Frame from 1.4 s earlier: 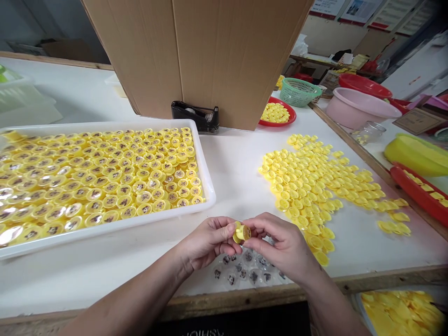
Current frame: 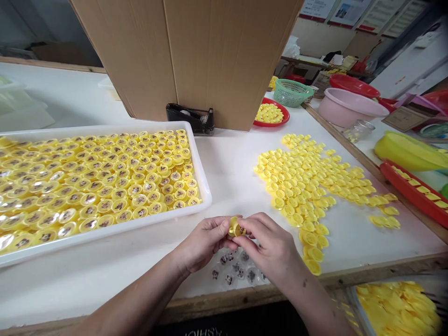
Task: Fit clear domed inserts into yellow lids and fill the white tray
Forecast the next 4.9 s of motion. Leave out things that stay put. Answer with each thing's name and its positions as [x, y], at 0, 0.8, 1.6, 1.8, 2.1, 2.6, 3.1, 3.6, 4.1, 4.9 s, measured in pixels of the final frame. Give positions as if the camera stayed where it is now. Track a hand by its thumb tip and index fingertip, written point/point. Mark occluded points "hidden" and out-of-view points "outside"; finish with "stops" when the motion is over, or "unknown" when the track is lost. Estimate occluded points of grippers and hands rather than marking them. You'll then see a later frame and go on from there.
yellow lid: hidden hidden hidden hidden hidden [287, 211] [269, 221] [239, 226] [239, 227] [243, 234]
clear domed insert: hidden hidden hidden hidden hidden hidden hidden hidden [269, 229] [247, 233]
left hand: [235, 222]/[246, 226] [243, 239]/[242, 221] [192, 167]/[190, 158] [191, 166]/[189, 153] [189, 163]/[186, 153] [234, 238]/[239, 229] [241, 232]/[243, 225] [237, 222]/[239, 217] [236, 221]/[240, 216] [242, 223]/[247, 225]
right hand: [243, 233]/[233, 227] [248, 227]/[245, 229] [264, 219]/[258, 212] [268, 221]/[261, 214] [304, 228]/[298, 228] [292, 218]/[287, 212] [267, 224]/[273, 220] [286, 246]/[265, 240] [267, 226]/[263, 222] [247, 242]/[240, 227]

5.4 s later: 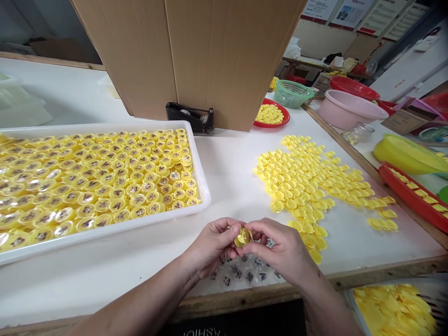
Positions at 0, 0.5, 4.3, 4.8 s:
left hand: [243, 227]/[246, 230] [246, 228]/[246, 231] [164, 177]/[168, 177] [232, 235]/[232, 223]
right hand: [244, 246]/[243, 235] [247, 248]/[241, 237] [281, 268]/[278, 258] [333, 263]/[324, 263]

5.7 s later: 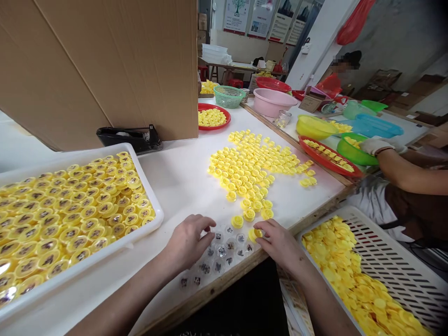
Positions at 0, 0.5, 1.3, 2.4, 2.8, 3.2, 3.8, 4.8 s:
yellow lid: [254, 234] [256, 228] [258, 226] [260, 226] [260, 226] [260, 226] [259, 228] [199, 234]
left hand: [211, 233]/[216, 229] [229, 221]/[235, 218] [225, 218]/[229, 214] [228, 185]/[227, 187] [265, 214]/[266, 216] [264, 220]/[266, 224] [226, 244]/[227, 243] [197, 227]/[200, 224]
right hand: [263, 237]/[256, 231] [264, 230]/[254, 224] [265, 227]/[256, 222] [256, 240]/[255, 247] [254, 239]/[254, 246] [279, 231]/[275, 235] [262, 231]/[258, 224] [233, 249]/[225, 243]

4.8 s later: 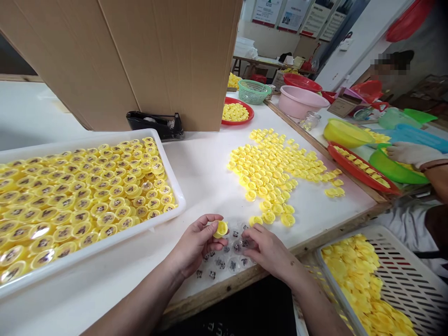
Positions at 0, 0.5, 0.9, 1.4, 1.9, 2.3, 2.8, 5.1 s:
yellow lid: [221, 229] [225, 232] [225, 235] [228, 230] [228, 233] [229, 234] [228, 237] hidden
clear domed insert: [246, 242] [238, 232] [232, 234] [232, 230] [233, 233] [233, 234] [232, 237] hidden
left hand: [220, 222]/[221, 219] [224, 224]/[228, 222] [225, 228]/[229, 226] [225, 231]/[229, 222] [224, 230]/[227, 225] [225, 232]/[228, 226] [226, 233]/[228, 228] [146, 180]/[147, 170]
right hand: [251, 249]/[243, 242] [237, 244]/[242, 232] [233, 242]/[224, 227] [229, 239]/[231, 230] [230, 239]/[229, 229] [232, 240]/[229, 230] [231, 240]/[225, 235] unknown

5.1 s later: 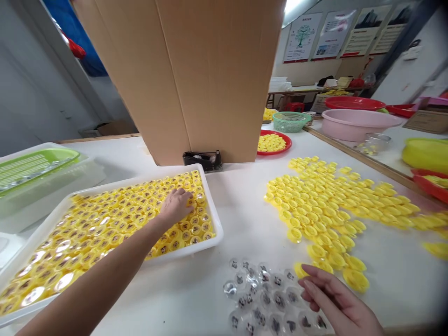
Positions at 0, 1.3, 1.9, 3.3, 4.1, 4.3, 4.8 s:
yellow lid: [302, 271] [239, 251] [251, 264] [256, 268] [254, 271] [258, 273] [240, 261]
clear domed insert: hidden [250, 272] [263, 262] [259, 269] [255, 275] [258, 277] hidden
left hand: [190, 206]/[191, 198] [236, 245]/[240, 241] [247, 256]/[253, 253] [253, 263]/[258, 257] [262, 277]/[258, 269] [264, 284]/[259, 273] [250, 289]/[260, 273]

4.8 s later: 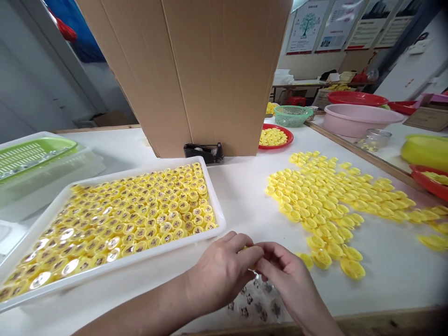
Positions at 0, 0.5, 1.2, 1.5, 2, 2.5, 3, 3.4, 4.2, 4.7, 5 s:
yellow lid: [244, 250] [201, 192] hidden hidden hidden hidden hidden hidden hidden hidden hidden
yellow lid: hidden hidden hidden [322, 258] [306, 266] [245, 245] [254, 258] [258, 261] [252, 258] [260, 263] [261, 260]
clear domed insert: hidden hidden hidden hidden hidden [267, 267] [266, 263] [264, 262] [258, 264] stops
left hand: [255, 275]/[265, 261] [204, 199]/[205, 193] [207, 200]/[204, 191] [218, 209]/[215, 200] [267, 260]/[269, 256] [247, 243]/[247, 236] [257, 257]/[257, 247] [260, 261]/[262, 251] [260, 264]/[256, 253] [263, 272]/[262, 264] [262, 277]/[263, 255]
right hand: [255, 255]/[253, 250] [284, 257]/[281, 245] [317, 268]/[312, 261] [336, 268]/[329, 255] [307, 272]/[312, 264] [272, 273]/[268, 269] [271, 271]/[266, 257] [267, 270]/[260, 261] [264, 269]/[255, 260] [266, 271]/[263, 266] [266, 264]/[265, 264]

